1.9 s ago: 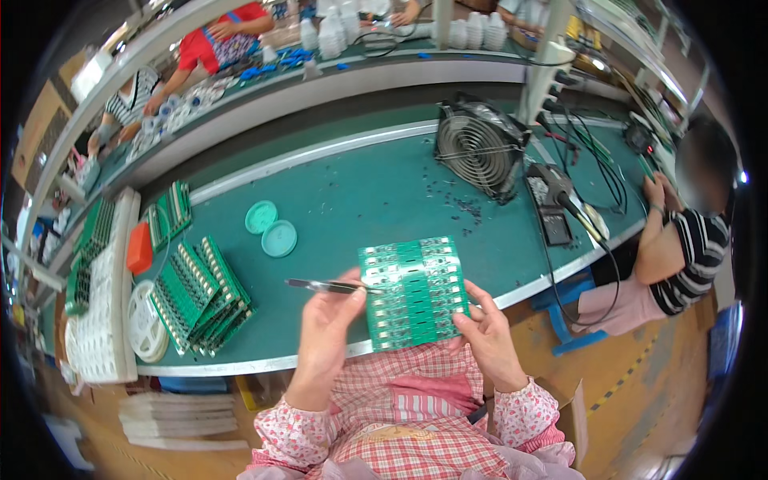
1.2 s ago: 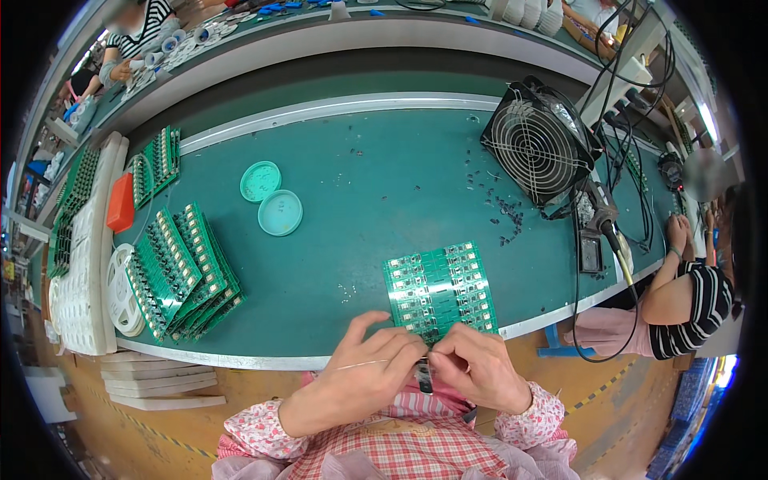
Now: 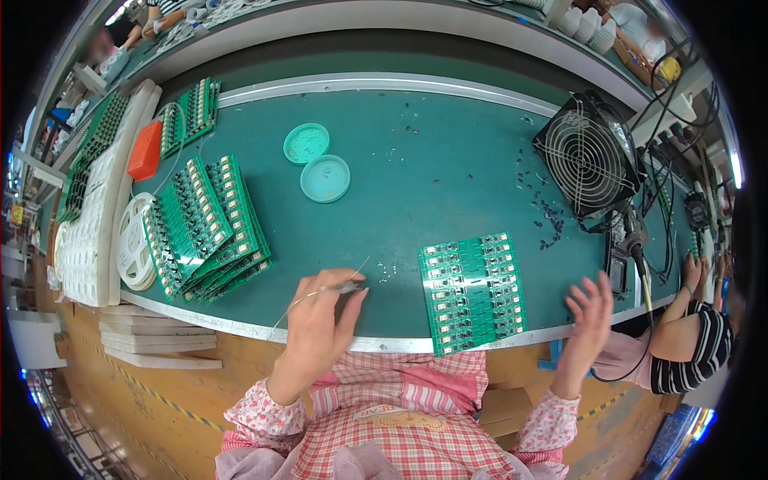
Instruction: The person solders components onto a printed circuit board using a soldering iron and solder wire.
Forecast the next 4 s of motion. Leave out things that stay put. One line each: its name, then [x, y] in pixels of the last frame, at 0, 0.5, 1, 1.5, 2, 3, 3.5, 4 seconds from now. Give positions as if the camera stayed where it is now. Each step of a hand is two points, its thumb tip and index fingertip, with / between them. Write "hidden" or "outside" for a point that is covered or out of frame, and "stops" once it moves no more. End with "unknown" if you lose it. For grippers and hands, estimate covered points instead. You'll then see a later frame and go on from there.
soldering iron: [637, 252] [642, 263] [560, 314] [553, 308] [534, 302] [525, 300] [522, 287] [519, 290]
metal tweezers: [346, 287] [345, 269] [338, 275] [338, 275] [388, 262] [395, 268] stops
solder wire: [314, 293] [311, 275] [312, 278] [312, 279] [355, 269] [364, 275] stops
left hand: [357, 293]/[356, 286] [360, 274]/[361, 263] [358, 276]/[361, 268] [358, 277]/[362, 269] [407, 265]/[409, 254] [411, 266]/[417, 257] stops
right hand: [595, 300]/[601, 274] [654, 275]/[647, 260] [570, 325]/[572, 313] [562, 315]/[563, 306] [509, 305]/[536, 290] [501, 305]/[524, 293] [501, 296]/[522, 283] [500, 296]/[519, 287]

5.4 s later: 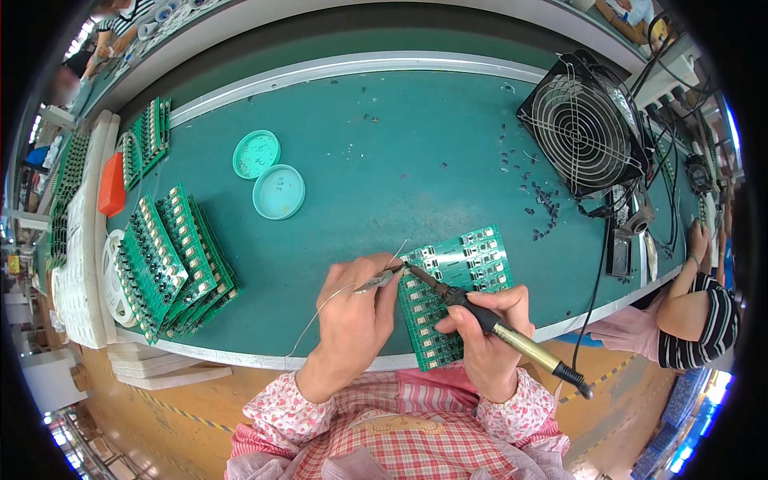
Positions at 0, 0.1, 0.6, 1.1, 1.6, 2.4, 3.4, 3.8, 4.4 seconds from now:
green circuit board panel: [456, 298] [456, 298] [454, 298] [439, 287] [433, 288] [430, 293] [430, 293] [430, 293] [447, 287]
soldering iron: [482, 318] [479, 319] [495, 312] [492, 266] [434, 224] [433, 222] [439, 228] [482, 268] [519, 304]
metal tweezers: [378, 280] [378, 279] [373, 279] [293, 280] [300, 281] [309, 279] [314, 278] [316, 282] [313, 287]
solder wire: [336, 293] [336, 292] [333, 292] [273, 294] [278, 293] [280, 295] [282, 293] [280, 292] [277, 298]
left hand: [392, 276]/[394, 267] [391, 276]/[393, 267] [386, 275]/[390, 265] [330, 280]/[322, 264] [334, 276]/[328, 263] [336, 284]/[333, 269] [339, 283]/[334, 270] [333, 289]/[334, 280] [333, 289]/[335, 279]
right hand: [451, 307]/[475, 300] [448, 310]/[472, 301] [473, 319]/[485, 303] [462, 285]/[463, 261] [416, 246]/[410, 221] [416, 248]/[413, 215] [426, 261]/[421, 247] [456, 285]/[453, 274] [488, 312]/[500, 307]

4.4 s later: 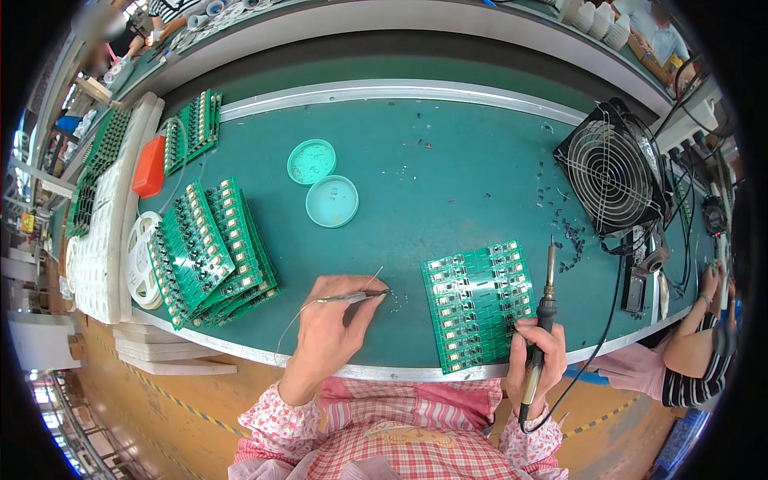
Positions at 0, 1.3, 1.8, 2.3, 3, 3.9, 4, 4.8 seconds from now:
soldering iron: [542, 329] [542, 340] [546, 342] [543, 340] [528, 323] [515, 321] [514, 321] [502, 337]
metal tweezers: [353, 295] [400, 287] [404, 288] stops
solder wire: [317, 301] [364, 298] [368, 299] stops
left hand: [372, 300]/[376, 290] [417, 289]/[420, 280] [421, 290]/[425, 283] [419, 290]/[422, 283] [421, 292]/[425, 281] stops
right hand: [514, 335]/[526, 330] [518, 342]/[530, 333] [526, 346]/[535, 334] [525, 350]/[532, 332] [528, 341]/[521, 315] [511, 320]/[507, 313] [506, 319]/[504, 312] [481, 331]/[490, 323]

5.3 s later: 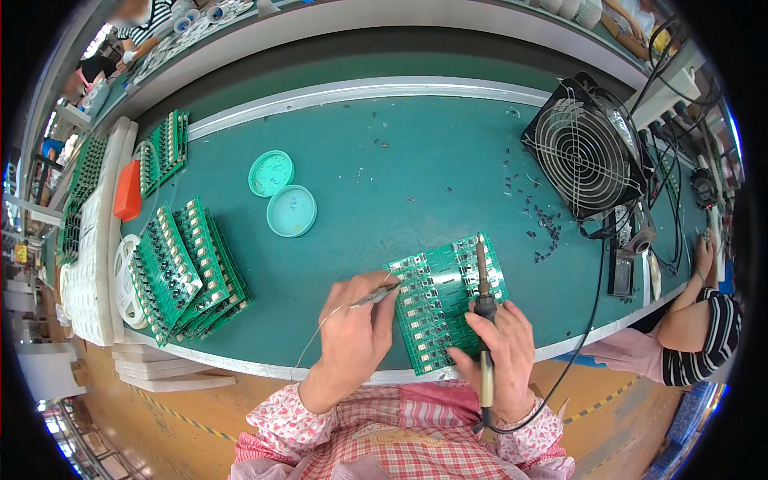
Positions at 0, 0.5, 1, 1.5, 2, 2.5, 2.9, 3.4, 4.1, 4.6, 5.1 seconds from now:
green circuit board panel: [448, 302] [443, 288] stops
soldering iron: [486, 329] [486, 309] [494, 313] [495, 313] [505, 316] [504, 320] [500, 324] [488, 321] [486, 321] [476, 317] [467, 326]
metal tweezers: [374, 295] [320, 299] [324, 311] [321, 310] [359, 294] [362, 287] [363, 288] [364, 290] [366, 291] stops
solder wire: [336, 310] [292, 314] [291, 324] [289, 321] [322, 306] [326, 299] [327, 301] [328, 303] stops
left hand: [388, 294]/[391, 284] [345, 303]/[343, 292] [343, 307]/[343, 297] [341, 307]/[342, 297] [375, 296]/[379, 289] [379, 286]/[381, 278] [381, 287]/[384, 276] [383, 290]/[387, 277] stops
right hand: [453, 350]/[469, 317] [450, 331]/[473, 295] [461, 332]/[484, 300] [462, 331]/[485, 301] [485, 326]/[496, 306] [483, 327]/[489, 310] [477, 329]/[488, 313] [481, 338]/[474, 317] [476, 333]/[470, 317] [465, 315]/[461, 307] [443, 329]/[450, 314]

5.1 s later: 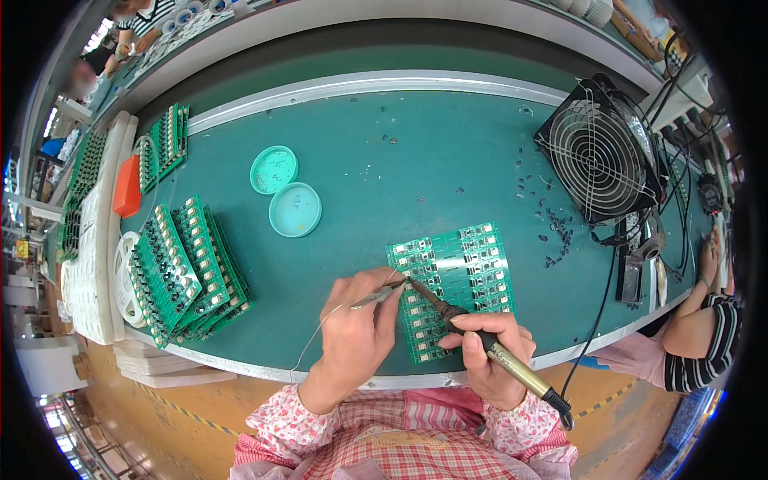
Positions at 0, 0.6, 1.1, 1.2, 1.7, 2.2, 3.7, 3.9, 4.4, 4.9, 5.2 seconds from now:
soldering iron: [475, 334] [512, 318] [463, 349] [470, 351] [521, 323] [522, 327] [527, 331] [525, 332] [523, 334] [516, 351] [507, 353]
metal tweezers: [377, 295] [368, 289] [411, 380] [405, 390] [328, 308] [324, 312] [359, 294] [366, 302] [372, 303] stops
solder wire: [338, 307] [332, 303] [355, 365] [345, 373] [297, 317] [299, 321] [323, 310] [330, 312] [337, 312] stops
left hand: [393, 293]/[397, 279] [387, 291]/[390, 283] [397, 371]/[411, 363] [392, 378]/[405, 371] [348, 312]/[347, 302] [347, 310]/[345, 302] [383, 295]/[385, 286] [388, 301]/[391, 290] stops
right hand: [451, 335]/[458, 320] [498, 323]/[495, 309] [431, 367]/[439, 359] [439, 367]/[448, 360] [496, 325]/[500, 319] [501, 333]/[502, 324] [506, 334]/[518, 323] [506, 335]/[517, 323] [502, 338]/[514, 327] [500, 353]/[506, 338] [490, 362]/[490, 346]

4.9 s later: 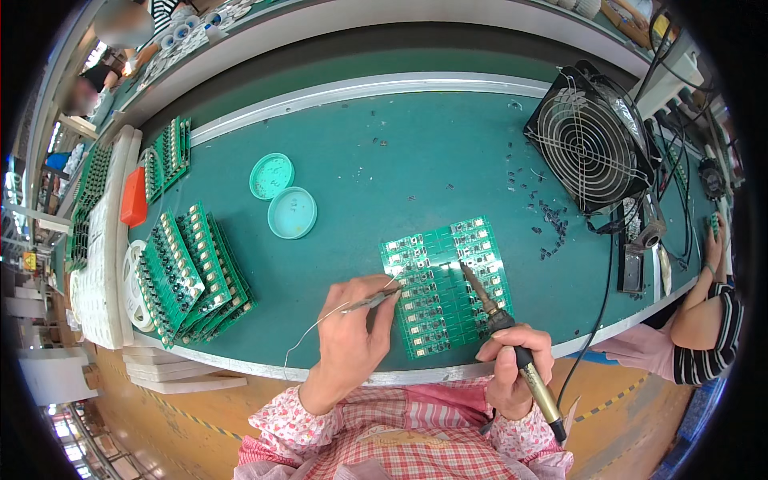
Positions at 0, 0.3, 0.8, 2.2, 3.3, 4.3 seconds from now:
soldering iron: [512, 343] [502, 345] [502, 334] [474, 342] [478, 309] [496, 320]
metal tweezers: [372, 299] [373, 298] [376, 298] [380, 299] [332, 303] [340, 308]
solder wire: [337, 308] [340, 307] [339, 308] [338, 310] [304, 311] [311, 318]
left hand: [388, 297]/[391, 286] [389, 298]/[393, 286] [392, 297]/[394, 286] [394, 299]/[396, 288] [354, 303]/[352, 293] [359, 309]/[360, 302]
right hand: [495, 345]/[501, 331] [484, 354]/[485, 338] [485, 346]/[483, 329] [450, 341]/[453, 334] [442, 333]/[459, 289] [469, 333]/[484, 302]

